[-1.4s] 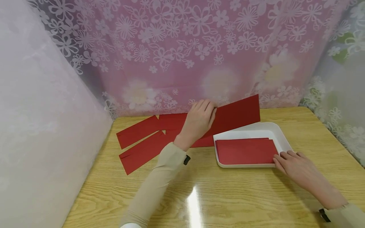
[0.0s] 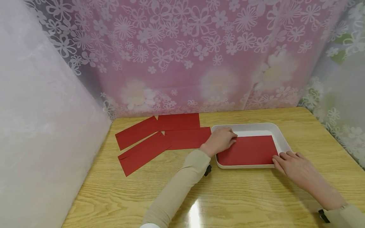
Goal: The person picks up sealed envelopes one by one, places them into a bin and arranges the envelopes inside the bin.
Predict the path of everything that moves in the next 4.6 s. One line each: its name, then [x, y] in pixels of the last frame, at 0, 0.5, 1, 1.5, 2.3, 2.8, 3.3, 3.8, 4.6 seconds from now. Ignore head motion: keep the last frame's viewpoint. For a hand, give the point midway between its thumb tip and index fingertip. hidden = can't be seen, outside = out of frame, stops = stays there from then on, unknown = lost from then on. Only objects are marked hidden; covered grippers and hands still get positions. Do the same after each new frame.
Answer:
red envelope: [143, 153] [143, 153] [143, 153] [143, 153] [144, 153] [145, 155] [148, 155] [152, 147] [165, 137]
left hand: [240, 138] [229, 127] [196, 124] [169, 130] [144, 149] [144, 152] [145, 148] [148, 137] [162, 127]
right hand: [279, 161] [280, 162] [278, 163] [279, 162] [279, 162] [280, 164] [279, 160] [279, 153] [280, 159]

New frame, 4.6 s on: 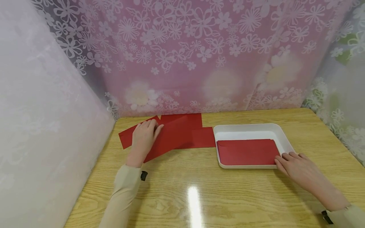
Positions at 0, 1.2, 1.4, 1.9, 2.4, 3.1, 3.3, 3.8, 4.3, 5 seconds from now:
red envelope: [166, 137] [232, 121] [243, 125] [242, 146] [242, 151] [238, 154] stops
red envelope: [195, 139] [195, 139] [195, 139] [195, 139] [195, 139] [195, 139] [195, 139] [185, 137] [183, 143] [184, 146]
left hand: [164, 128] [229, 110] [240, 112] [246, 130] [242, 135] [210, 124] [199, 128] [189, 139] [186, 145] [185, 139]
right hand: [282, 162] [276, 157] [276, 156] [277, 161] [274, 159] [277, 161] stops

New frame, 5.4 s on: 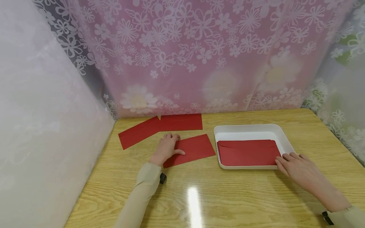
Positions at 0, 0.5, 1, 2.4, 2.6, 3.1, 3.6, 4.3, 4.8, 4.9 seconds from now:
red envelope: [188, 150] [187, 153] [185, 145] [236, 121] [251, 124] [251, 147] [251, 151] stops
left hand: [187, 146] [185, 149] [183, 137] [223, 111] [234, 115] [245, 133] [243, 140] [221, 124] [201, 120] [198, 121]

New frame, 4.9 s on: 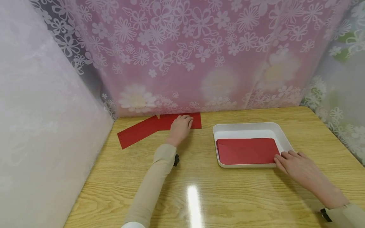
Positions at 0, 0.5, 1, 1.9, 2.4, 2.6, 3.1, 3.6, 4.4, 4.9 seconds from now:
red envelope: [180, 121] [180, 121] [180, 124] [182, 134] [183, 141] [184, 143] [185, 150] [185, 151] [184, 153] [184, 147]
red envelope: [139, 132] [139, 132] [140, 132] [143, 136] [145, 140] stops
left hand: [197, 120] [190, 127] [190, 131] [193, 143] [195, 151] [196, 153] [197, 161] [187, 147] [182, 150] [182, 139]

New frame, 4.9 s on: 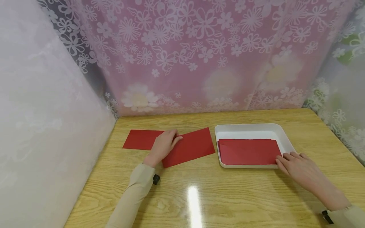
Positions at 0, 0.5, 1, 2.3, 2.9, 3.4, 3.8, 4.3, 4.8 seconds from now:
red envelope: [186, 147] [191, 135] [211, 123] [254, 149] [251, 152] stops
left hand: [184, 139] [189, 125] [206, 114] [248, 138] [236, 134] [206, 124] [180, 125] [164, 135] [169, 137]

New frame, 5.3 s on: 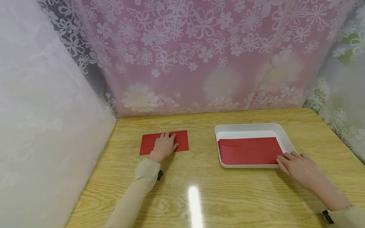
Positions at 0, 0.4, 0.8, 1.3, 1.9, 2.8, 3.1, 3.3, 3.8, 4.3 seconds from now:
red envelope: [164, 142] [169, 144] [170, 144] [169, 146] [173, 144] [185, 129] [202, 125] [215, 123] [249, 126] [251, 149]
left hand: [181, 140] [185, 140] [176, 139] [166, 144] [168, 140] [180, 120] [196, 116] [207, 114] [238, 117] [245, 135]

